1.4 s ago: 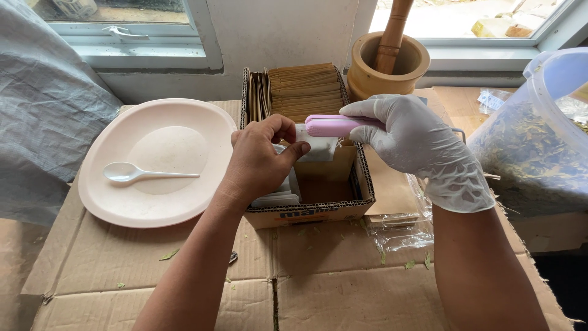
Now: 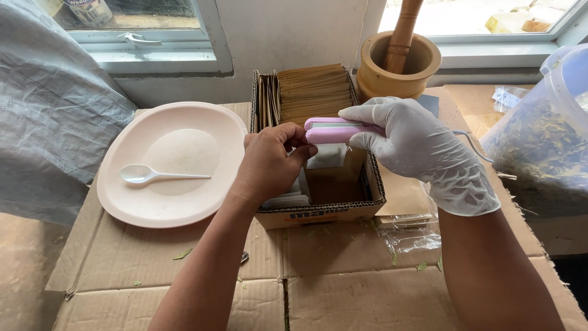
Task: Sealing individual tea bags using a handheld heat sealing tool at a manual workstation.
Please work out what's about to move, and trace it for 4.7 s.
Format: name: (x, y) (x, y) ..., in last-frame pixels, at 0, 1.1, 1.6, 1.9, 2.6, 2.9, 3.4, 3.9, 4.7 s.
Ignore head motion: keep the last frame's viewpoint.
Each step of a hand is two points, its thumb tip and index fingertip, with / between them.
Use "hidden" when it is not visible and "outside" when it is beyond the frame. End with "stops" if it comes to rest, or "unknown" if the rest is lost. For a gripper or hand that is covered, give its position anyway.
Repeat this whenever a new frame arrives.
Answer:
pink handheld heat sealer: (356, 130) (351, 132) (345, 126) (352, 114) (351, 106) stops
white filled tea bag: (326, 153) (326, 154) (314, 151) (320, 137) (320, 127) stops
left hand: (315, 150)/(311, 147) (321, 141)/(312, 128) (311, 130)/(302, 117) (322, 146)/(300, 111) (320, 147)/(301, 126) (319, 147)/(302, 128) (318, 144)/(301, 130) (314, 141)/(302, 130) (316, 146)/(302, 131)
right hand: (348, 140)/(340, 117) (344, 139)/(335, 120) (337, 129)/(331, 119) (344, 115)/(343, 113) (351, 105)/(348, 110) (350, 105)/(349, 108) (347, 105)/(346, 112) (349, 106)/(346, 108) (349, 106)/(348, 106)

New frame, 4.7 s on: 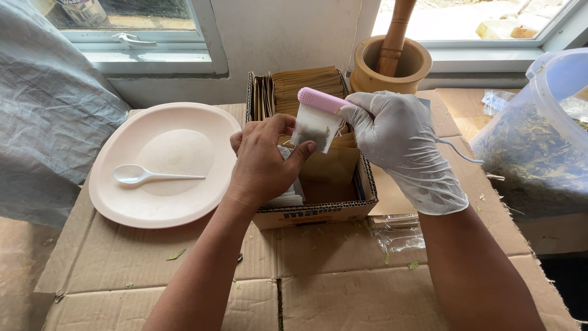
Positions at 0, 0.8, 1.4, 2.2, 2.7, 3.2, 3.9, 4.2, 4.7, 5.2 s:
left hand: (311, 146)/(297, 131) (326, 156)/(293, 88) (328, 164)/(295, 90) (326, 165)/(295, 92) (326, 165)/(295, 94) (324, 165)/(295, 92) (325, 166)/(296, 94) (325, 166)/(295, 94) (325, 165)/(295, 93) (323, 163)/(286, 90)
right hand: (343, 107)/(341, 106) (342, 106)/(340, 104) (343, 109)/(341, 108) (343, 109)/(341, 113) (345, 109)/(341, 112) (344, 109)/(341, 113) (345, 110)/(342, 112) (344, 109)/(341, 112) (345, 109)/(341, 116) (348, 115)/(346, 126)

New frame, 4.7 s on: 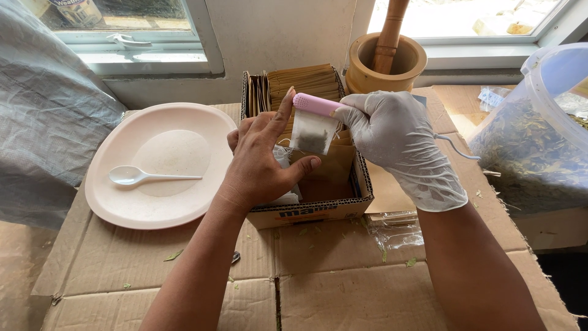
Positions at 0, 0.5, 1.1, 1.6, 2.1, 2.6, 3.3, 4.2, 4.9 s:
pink handheld heat sealer: (340, 109) (339, 113) (341, 131) (367, 131) (453, 116) (481, 148) (475, 153) (477, 156) (454, 149)
white filled tea bag: (313, 131) (315, 136) (324, 173) stops
brown kraft paper pouch: (388, 189) (388, 189) (388, 189) (388, 189) (388, 189) (388, 189) (388, 189) (386, 187) (397, 158)
left hand: (320, 164)/(290, 92) (318, 162)/(280, 89) (317, 162)/(289, 99) (327, 147)/(315, 108) (394, 122)/(390, 95) (437, 155)/(436, 129) (436, 165)/(431, 135) (414, 167)/(415, 143) (399, 140)/(403, 129)
right hand: (339, 107)/(335, 114) (342, 113)/(340, 125) (333, 137)/(331, 127) (354, 141)/(355, 115) (424, 134)/(430, 111) (448, 157)/(474, 156) (450, 151)/(471, 146) (461, 143)/(470, 136) (410, 167)/(414, 137)

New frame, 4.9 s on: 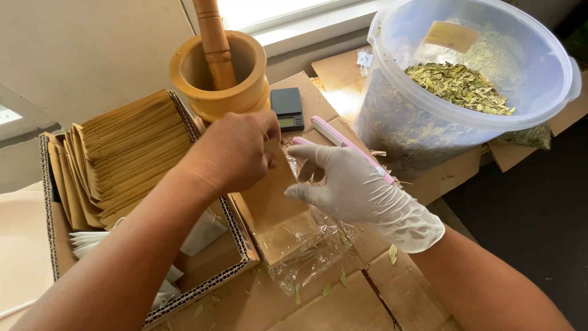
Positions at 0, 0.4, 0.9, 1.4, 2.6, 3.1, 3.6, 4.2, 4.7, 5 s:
brown kraft paper pouch: (271, 186) (228, 163) (72, 225) (23, 259) (81, 264) (57, 266) (56, 256) (84, 247) (85, 261) (74, 263)
left hand: (270, 159)/(272, 143) (208, 139)/(190, 125) (57, 198)/(7, 198) (18, 243)/outside (131, 269)/(93, 225) (130, 259)/(72, 207) (125, 249)/(57, 180) (148, 255)/(89, 188) (138, 255)/(86, 236) (139, 257)/(76, 217)
right hand: (288, 192)/(286, 149) (298, 169)/(289, 139) (174, 190)/(166, 149) (118, 207)/(118, 168) (118, 224)/(116, 179) (104, 239)/(65, 179) (96, 250)/(71, 175) (124, 210)/(109, 166) (104, 228)/(109, 174) (99, 239)/(59, 178)

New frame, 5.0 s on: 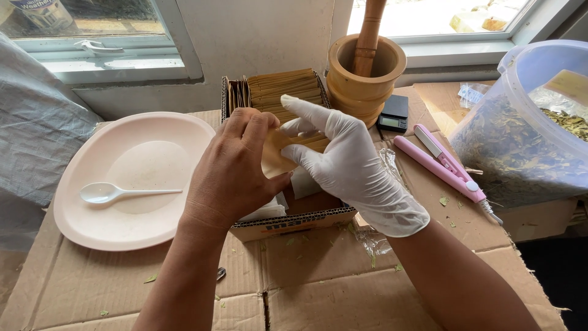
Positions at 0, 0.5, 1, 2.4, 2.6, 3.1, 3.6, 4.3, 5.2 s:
brown kraft paper pouch: (280, 154) (278, 152) (286, 146) (279, 137) (284, 142) (283, 137) (283, 131) (285, 133) (280, 135)
left hand: (292, 175)/(275, 129) (292, 173)/(273, 123) (303, 185)/(282, 89) (289, 169)/(265, 106) (301, 170)/(272, 111) (299, 173)/(266, 100) (287, 173)/(256, 94) (287, 175)/(260, 98) (292, 168)/(265, 105)
right hand: (285, 148)/(282, 99) (281, 153)/(277, 105) (290, 134)/(298, 96) (289, 143)/(308, 77) (285, 146)/(297, 92) (286, 150)/(302, 78) (297, 135)/(318, 58) (297, 145)/(308, 67) (291, 145)/(314, 61)

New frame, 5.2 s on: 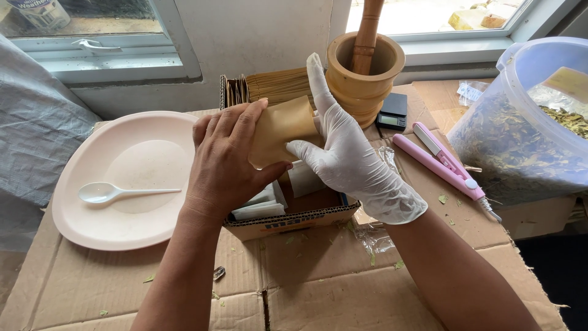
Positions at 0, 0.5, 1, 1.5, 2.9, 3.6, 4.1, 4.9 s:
white filled tea bag: (307, 178) (307, 178) (307, 178) (307, 178) (307, 178) (309, 177) (302, 157) (308, 119)
brown kraft paper pouch: (278, 133) (280, 134) (281, 132) (275, 136) (273, 134) (267, 155) (258, 149) (255, 143)
left hand: (291, 167)/(262, 103) (298, 172)/(254, 90) (303, 169)/(266, 95) (294, 170)/(267, 101) (303, 167)/(262, 98) (282, 198)/(267, 122) (270, 188)/(258, 121) (274, 185)/(251, 113)
right hand: (290, 143)/(311, 58) (288, 138)/(307, 65) (286, 139)/(306, 69) (281, 143)/(310, 63) (303, 137)/(321, 54) (307, 165)/(315, 158) (308, 137)/(301, 121) (326, 103)/(323, 104)

